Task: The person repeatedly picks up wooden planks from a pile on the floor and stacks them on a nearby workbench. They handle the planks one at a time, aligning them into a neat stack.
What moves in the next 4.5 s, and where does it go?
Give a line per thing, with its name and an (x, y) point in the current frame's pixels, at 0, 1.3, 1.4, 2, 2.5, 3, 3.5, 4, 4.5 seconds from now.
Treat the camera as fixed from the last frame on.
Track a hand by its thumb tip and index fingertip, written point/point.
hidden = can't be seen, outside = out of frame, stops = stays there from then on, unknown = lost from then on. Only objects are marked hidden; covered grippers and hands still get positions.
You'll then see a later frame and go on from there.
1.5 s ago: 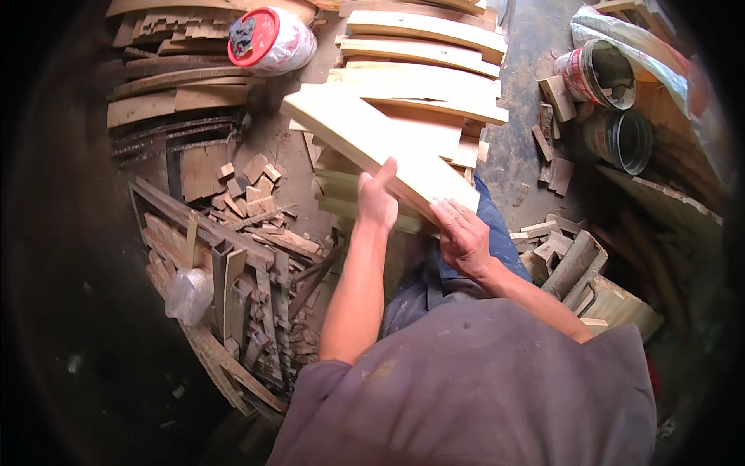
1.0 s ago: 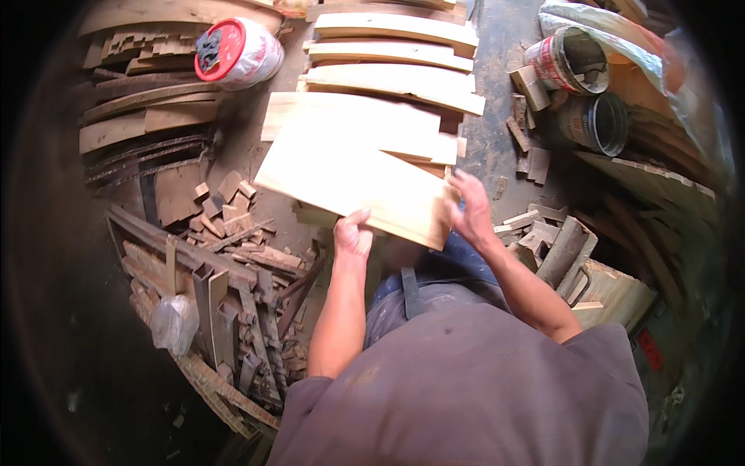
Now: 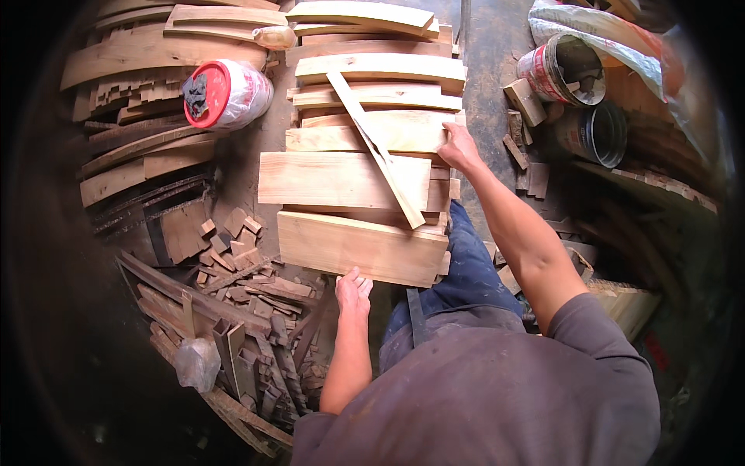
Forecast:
wide knotty wooden board: (402, 120) (404, 128) (404, 129) (388, 186) (393, 191) (364, 218) (343, 227) (347, 223) (348, 223)
yellowish wooden plank: (378, 98) (378, 98) (378, 98) (378, 98) (378, 98) (378, 98) (388, 97) (368, 130) (366, 135)
left hand: (356, 268)/(349, 272) (343, 268)/(348, 269) (343, 269)/(348, 269) (342, 263)/(344, 263) (404, 217)/(403, 204) (379, 268)/(372, 246) (363, 258)/(357, 244) (381, 258)/(375, 246) (376, 253)/(374, 245)
right hand: (444, 146)/(445, 125) (440, 137)/(447, 134) (438, 132)/(443, 133) (428, 243)/(429, 236) (428, 255)/(430, 246) (457, 178)/(458, 166) (444, 102)/(449, 94) (421, 167)/(426, 150) (424, 175)/(418, 145)

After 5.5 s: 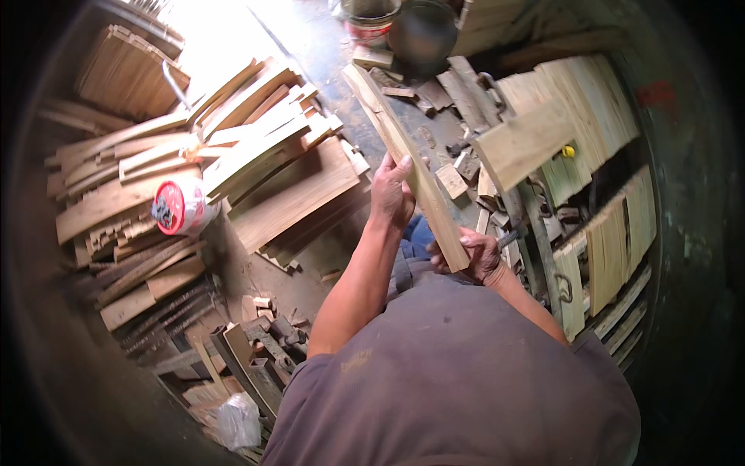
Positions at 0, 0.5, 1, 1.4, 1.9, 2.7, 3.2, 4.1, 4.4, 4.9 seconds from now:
yellowish wooden plank: (407, 165) (541, 219) (584, 281) stops
plank with swirled grain and knot: (570, 285) (570, 285) (570, 285) (570, 285) (551, 295) (557, 292) (589, 268) (572, 252) (608, 256) (590, 301)
pale greenish wooden plank: hidden (581, 293) (581, 293) (570, 288) (566, 289) (565, 287) (588, 297) (561, 292) (571, 295) (579, 292)
left hand: (404, 155)/(412, 147) (544, 259)/(539, 237) (549, 297)/(537, 272) (542, 277)/(534, 256) (557, 262)/(556, 249) (547, 246)/(549, 242) (591, 243)/(587, 241) (571, 249)/(564, 238) (584, 275)/(587, 256) (576, 298)/(589, 291)
right hand: (468, 237)/(435, 231) (524, 297)/(529, 275) (581, 309)/(590, 304) (576, 318)/(585, 309) (555, 334)/(560, 334) (554, 338)/(557, 334) (564, 324)/(572, 318) (553, 300)/(552, 297) (559, 297)/(562, 293) (574, 326)/(570, 318)

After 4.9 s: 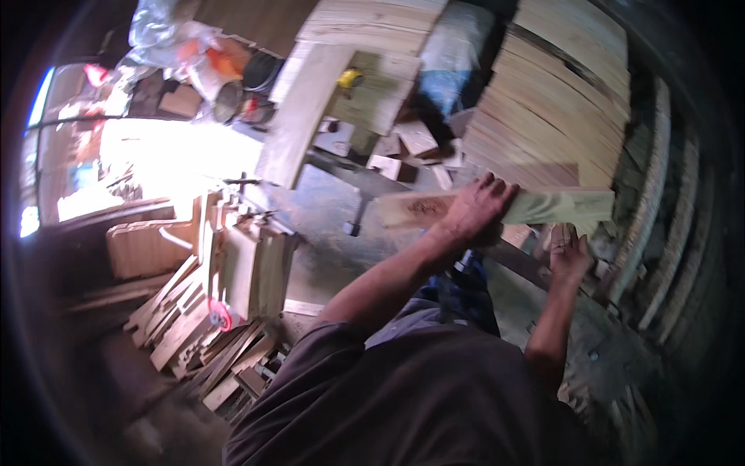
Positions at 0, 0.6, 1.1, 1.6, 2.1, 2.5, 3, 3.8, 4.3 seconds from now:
yellowish wooden plank: (538, 157) (538, 157) (538, 157) (538, 157) (538, 157) (534, 168) (535, 172) stops
plank with swirled grain and knot: (498, 207) (517, 213) (525, 208) stops
reddish wooden plank: (545, 134) (545, 134) (545, 134) (545, 134) (545, 134) (545, 134) (545, 134) (530, 166) (539, 151)
left hand: (494, 211)/(508, 187) (514, 221)/(535, 212) (513, 213)/(541, 195) (520, 209)/(535, 196) (521, 209)/(536, 182) (467, 117)/(465, 119) (468, 126)/(465, 127) (471, 93)/(469, 95) (469, 103)/(463, 98)
right hand: (580, 233)/(572, 224) (570, 272)/(579, 267) (567, 271)/(572, 264) (560, 268)/(563, 264) (564, 268)/(568, 262) (567, 269)/(570, 264) (567, 270)/(571, 264) (572, 274)/(574, 268) (571, 277)/(573, 271)

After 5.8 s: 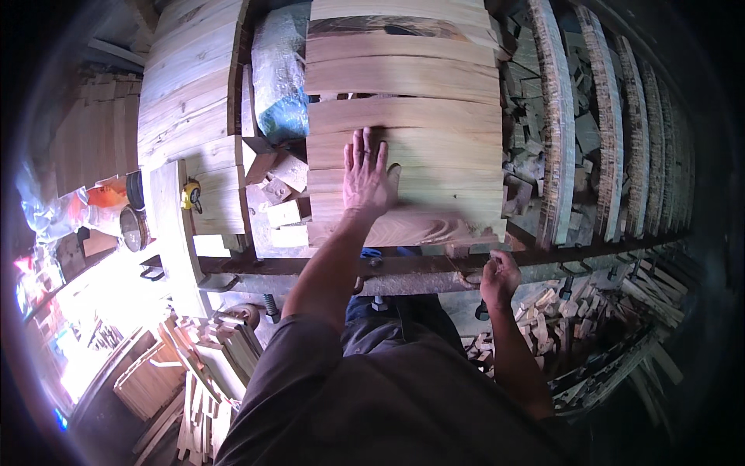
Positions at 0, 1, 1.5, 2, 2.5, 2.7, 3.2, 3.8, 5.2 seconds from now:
reddish wooden plank: (405, 113) (406, 75) (397, 75) (400, 86) stops
left hand: (398, 169)/(382, 140) (387, 182)/(382, 154) (386, 182)/(382, 152) (389, 182)/(382, 155) (384, 185)/(380, 167) (386, 184)/(381, 160) (384, 182)/(381, 165) (385, 188)/(381, 163) (381, 188)/(379, 164)
right hand: (490, 262)/(491, 253) (499, 95)/(498, 98) (492, 87)/(488, 89) (489, 91)/(486, 90) (483, 102)/(483, 100) (484, 102)/(484, 99) (482, 103)/(488, 104) (489, 72)/(490, 79) (484, 60)/(492, 70)

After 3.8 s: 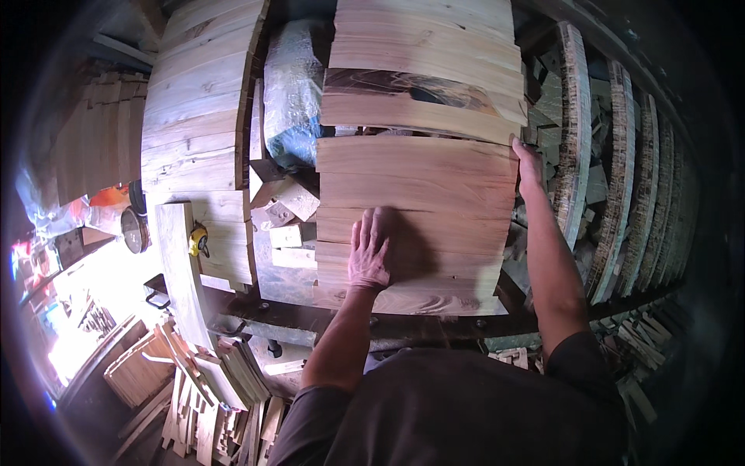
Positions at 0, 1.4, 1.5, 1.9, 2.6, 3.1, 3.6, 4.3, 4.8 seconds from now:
yellowish wooden plank: (413, 254) (413, 254) (413, 254) (413, 254) (413, 254) (413, 254) (413, 254) (412, 221) (418, 270)
left hand: (391, 255)/(389, 230) (387, 255)/(388, 231) (389, 255)/(388, 229) (387, 251)/(387, 233) (397, 240)/(392, 215) (385, 259)/(381, 231) (340, 244)/(332, 227) (309, 211)/(299, 201) (361, 297)/(334, 253)
right hand: (513, 139)/(511, 143) (511, 129)/(516, 136) (510, 129)/(515, 136) (508, 126)/(515, 125) (461, 334)/(468, 325) (463, 327)/(465, 323) (461, 326)/(464, 323) (454, 328)/(459, 325) (451, 264)/(441, 253)

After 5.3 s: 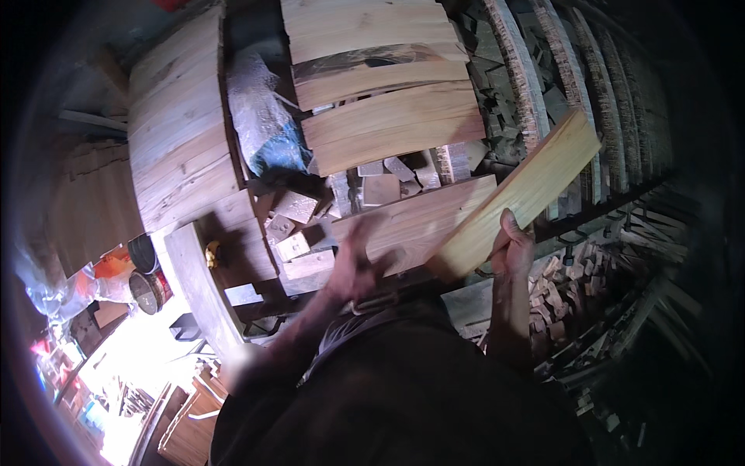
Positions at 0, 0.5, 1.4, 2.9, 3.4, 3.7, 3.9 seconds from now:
yellowish wooden plank: (518, 196) (532, 171) (384, 132) stops
reddish wooden plank: (398, 140) (399, 148) (402, 192) (402, 192) (402, 192) (403, 190) (400, 173)
reddish wooden plank: (391, 111) (391, 113) (391, 159) (385, 154) (396, 159) stops
left hand: (400, 252)/(386, 213) (416, 154)/(419, 106) (329, 189)/(306, 177) (315, 155)/(303, 141) (326, 160)/(307, 145) (330, 208)/(313, 197) (330, 184)/(318, 170)
right hand: (509, 215)/(514, 200) (523, 210)/(529, 197) (451, 108)/(451, 89) (471, 148)/(473, 143) (478, 148)/(478, 141) (479, 166)/(480, 165) (480, 166)/(481, 165)

